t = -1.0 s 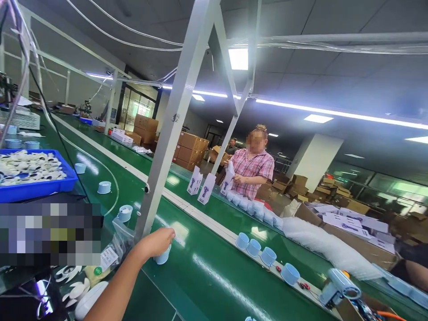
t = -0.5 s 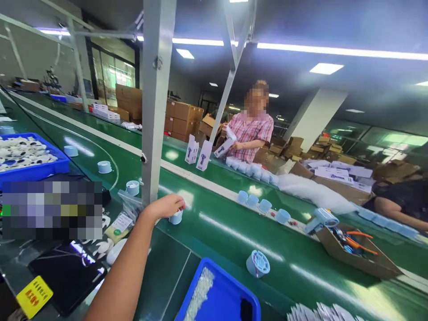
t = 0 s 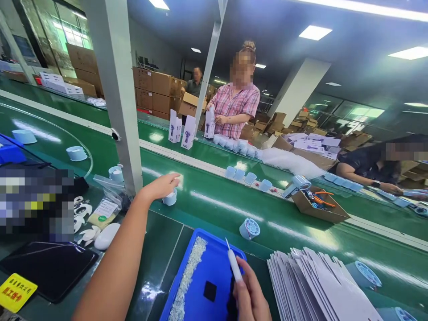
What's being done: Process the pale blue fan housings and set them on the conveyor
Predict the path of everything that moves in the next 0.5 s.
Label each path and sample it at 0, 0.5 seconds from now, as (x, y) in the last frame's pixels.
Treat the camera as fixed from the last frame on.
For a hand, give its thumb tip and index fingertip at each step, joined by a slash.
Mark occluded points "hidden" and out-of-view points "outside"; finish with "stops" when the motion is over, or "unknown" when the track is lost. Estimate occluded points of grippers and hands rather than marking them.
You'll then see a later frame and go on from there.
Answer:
white screwdriver: (234, 264) (218, 272)
left hand: (180, 179)/(183, 176) (176, 164)/(177, 175)
right hand: (237, 272)/(235, 263) (221, 264)/(216, 265)

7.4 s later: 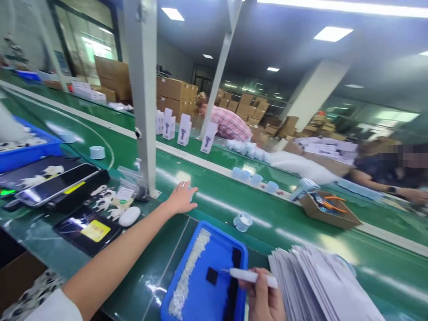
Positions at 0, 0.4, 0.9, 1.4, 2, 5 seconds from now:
white screwdriver: (253, 277) (268, 277) (291, 299) (249, 292) (251, 294) (243, 256)
pale blue fan housing: hidden (205, 196) (186, 187) stops
pale blue fan housing: (242, 221) (242, 221) (259, 224) (205, 200) (172, 220) (216, 203)
left hand: (195, 206)/(197, 194) (202, 197)/(202, 193) (265, 230)/(262, 226) (200, 190)/(196, 193) (168, 216)/(165, 215) (237, 211)/(239, 201)
right hand: (261, 277)/(256, 274) (283, 274)/(273, 272) (308, 303)/(294, 292) (252, 291)/(246, 286) (253, 294)/(250, 289) (247, 262)/(243, 252)

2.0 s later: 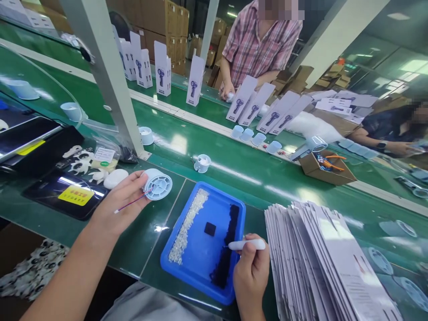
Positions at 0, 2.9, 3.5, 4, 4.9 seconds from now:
white screwdriver: (246, 244) (240, 213) (224, 198) (222, 207) (239, 200)
pale blue fan housing: (157, 185) (214, 161) stops
pale blue fan housing: hidden (233, 166) (129, 165) (132, 179) (139, 191)
left hand: (152, 179)/(150, 179) (236, 171)/(238, 160) (120, 168)/(122, 155) (124, 176)/(122, 165) (141, 184)/(135, 179)
right hand: (248, 245)/(244, 240) (244, 219)/(239, 209) (224, 199)/(221, 197) (220, 202)/(219, 207) (240, 199)/(238, 200)

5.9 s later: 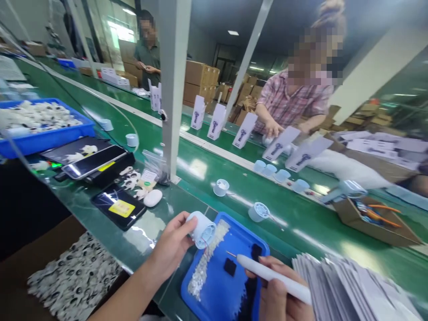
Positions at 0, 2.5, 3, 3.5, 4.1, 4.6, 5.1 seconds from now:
white screwdriver: (273, 277) hidden hidden (265, 265) (254, 234) (253, 239) (251, 239)
pale blue fan housing: (201, 229) hidden (236, 215) (246, 195) stops
pale blue fan housing: hidden (291, 245) (291, 245) (241, 224) (203, 209) (189, 217) (186, 220)
left hand: (199, 216)/(193, 226) (238, 273)/(204, 305) (247, 229)/(233, 198) (267, 210)/(265, 204) (203, 212)/(198, 199) (189, 220)/(185, 208) (189, 224)/(186, 211)
right hand: (278, 277)/(274, 269) (204, 257)/(190, 253) unknown

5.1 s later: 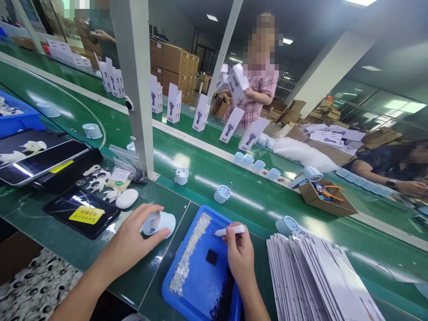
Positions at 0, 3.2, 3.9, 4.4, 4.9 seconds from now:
white screwdriver: (230, 230) hidden (232, 237) (229, 229) (248, 250)
pale blue fan housing: (159, 224) (191, 186) (221, 190) stops
pale blue fan housing: (288, 226) (288, 226) (221, 185) (165, 194) (164, 197)
left hand: (166, 226)/(163, 212) (199, 192)/(192, 180) (221, 193)/(226, 180) (171, 195)/(159, 181) (165, 196)/(151, 187)

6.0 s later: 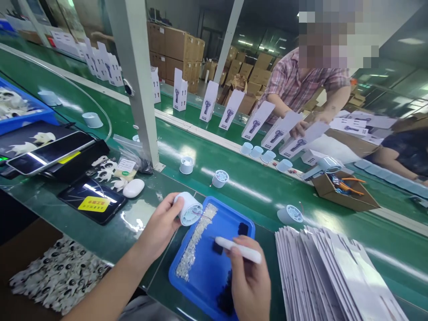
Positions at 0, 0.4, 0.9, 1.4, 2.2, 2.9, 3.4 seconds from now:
white screwdriver: (238, 250) (235, 261) hidden hidden (233, 222) (231, 224) (245, 225)
pale blue fan housing: (188, 209) (193, 220) (211, 250) (220, 233) (206, 175) (197, 184) (179, 200)
left hand: (185, 195)/(187, 200) (192, 207)/(189, 217) (202, 214)/(192, 251) (204, 219)/(202, 207) (199, 183)/(212, 169) (197, 186)/(193, 174) (173, 195)/(176, 188)
right hand: (233, 248)/(232, 243) (235, 259)/(238, 255) (205, 270)/(190, 268) unknown

